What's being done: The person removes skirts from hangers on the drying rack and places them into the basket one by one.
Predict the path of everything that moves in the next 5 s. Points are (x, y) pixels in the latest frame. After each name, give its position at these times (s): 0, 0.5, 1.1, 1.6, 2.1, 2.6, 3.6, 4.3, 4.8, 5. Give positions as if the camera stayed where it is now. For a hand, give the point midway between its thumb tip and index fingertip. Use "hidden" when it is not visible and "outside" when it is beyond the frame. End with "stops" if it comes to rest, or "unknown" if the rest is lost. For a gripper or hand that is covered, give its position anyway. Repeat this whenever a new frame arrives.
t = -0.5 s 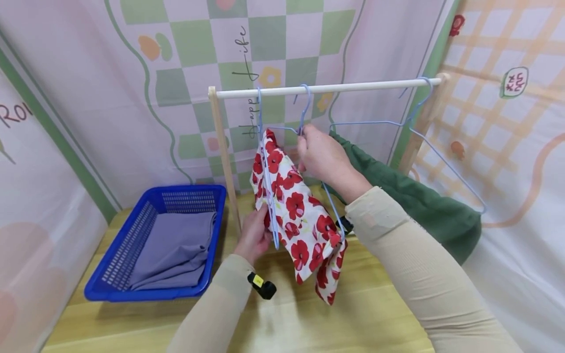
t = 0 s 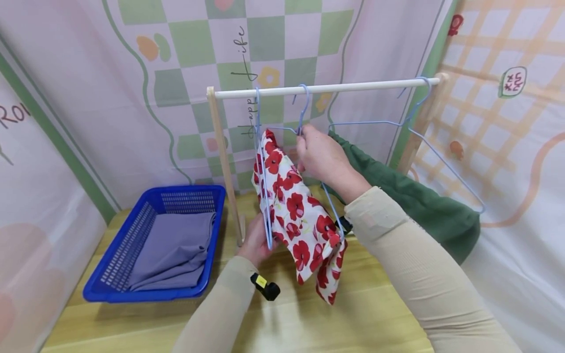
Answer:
white skirt with red flowers: (297, 214) (293, 214) (292, 214) (289, 214) (290, 215) (290, 219) (290, 223) (284, 227) (276, 229) (271, 229)
left hand: (288, 206) (275, 202) (273, 197) (264, 194) (261, 192) (258, 189) (258, 191) (245, 192) (233, 193) (227, 193)

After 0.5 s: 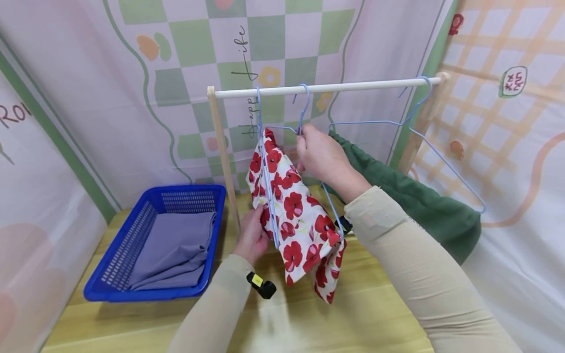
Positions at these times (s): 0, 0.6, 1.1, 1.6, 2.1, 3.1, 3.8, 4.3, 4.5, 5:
white skirt with red flowers: (294, 214) (292, 213) (289, 214) (290, 215) (291, 218) (292, 223) (285, 227) (277, 229) (273, 229) (267, 230)
left hand: (276, 202) (273, 196) (264, 194) (262, 191) (258, 189) (259, 191) (247, 192) (234, 193) (228, 193) (214, 192)

